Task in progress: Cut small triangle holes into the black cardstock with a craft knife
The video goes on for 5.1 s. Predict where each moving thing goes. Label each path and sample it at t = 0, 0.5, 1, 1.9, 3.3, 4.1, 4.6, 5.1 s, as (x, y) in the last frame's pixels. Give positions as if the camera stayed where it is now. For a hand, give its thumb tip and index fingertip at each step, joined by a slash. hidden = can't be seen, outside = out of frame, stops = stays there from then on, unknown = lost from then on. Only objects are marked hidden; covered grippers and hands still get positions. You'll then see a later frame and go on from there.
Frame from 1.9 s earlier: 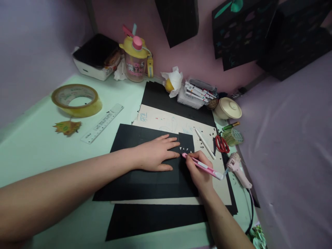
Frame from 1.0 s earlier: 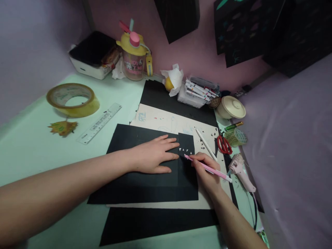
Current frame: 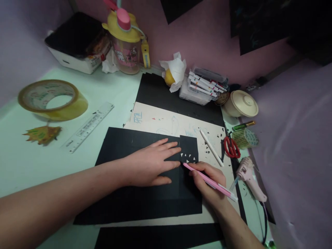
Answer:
pink pen-style craft knife: (210, 181) (212, 182) (210, 181) (213, 182) (208, 185) (208, 191) (207, 186) (210, 180)

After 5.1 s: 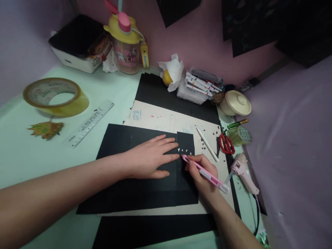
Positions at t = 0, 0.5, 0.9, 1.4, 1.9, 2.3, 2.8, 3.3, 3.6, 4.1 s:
pink pen-style craft knife: (205, 173) (207, 168) (206, 168) (207, 167) (206, 168) (207, 166) (207, 166) (209, 165) (221, 160) (206, 150)
right hand: (189, 161)/(187, 161) (190, 158)/(188, 160) (190, 158)/(188, 160) (190, 158)/(188, 160) (190, 158)/(188, 159) (190, 157)/(188, 159) (190, 157)/(188, 159) (192, 158)/(189, 157) (198, 154)/(196, 153) (189, 151)/(189, 154)

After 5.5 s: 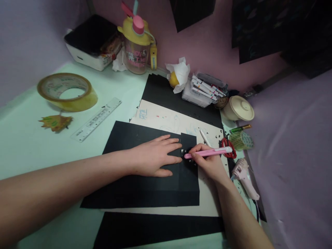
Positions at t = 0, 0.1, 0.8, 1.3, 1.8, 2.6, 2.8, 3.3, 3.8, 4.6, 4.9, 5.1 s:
pink pen-style craft knife: (208, 153) (208, 152) (209, 152) (207, 152) (208, 151) (208, 149) (207, 148) (207, 150) (211, 160) (218, 165) (209, 173) (208, 173)
right hand: (192, 153)/(191, 155) (191, 153)/(191, 155) (192, 152)/(191, 155) (191, 152)/(191, 155) (192, 151)/(191, 154) (192, 147)/(191, 153) (191, 147)/(190, 154) (191, 149)/(190, 155) (194, 157)/(191, 160) (198, 160)/(196, 156) (193, 164)/(189, 162) (193, 165)/(188, 161)

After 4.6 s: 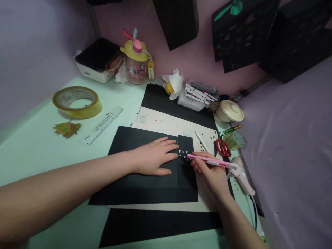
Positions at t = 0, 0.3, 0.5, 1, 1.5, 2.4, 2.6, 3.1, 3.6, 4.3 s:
pink pen-style craft knife: (212, 161) (205, 169) (204, 169) (204, 169) (206, 169) (204, 169) (204, 170) (204, 169) (204, 169) (210, 165)
left hand: (170, 173)/(178, 158) (170, 173)/(178, 160) (170, 172)/(178, 160) (170, 170)/(179, 159) (170, 171)/(179, 159) (170, 171)/(179, 159) (170, 171)/(179, 159) (170, 172)/(179, 160) (169, 171)/(178, 162) (183, 154)/(182, 157)
right hand: (194, 158)/(192, 154) (190, 162)/(186, 161) (190, 163)/(186, 159) (190, 162)/(186, 157) (191, 162)/(186, 159) (190, 163)/(185, 158) (189, 162)/(185, 159) (190, 163)/(185, 160) (191, 163)/(186, 161) (198, 157)/(193, 155)

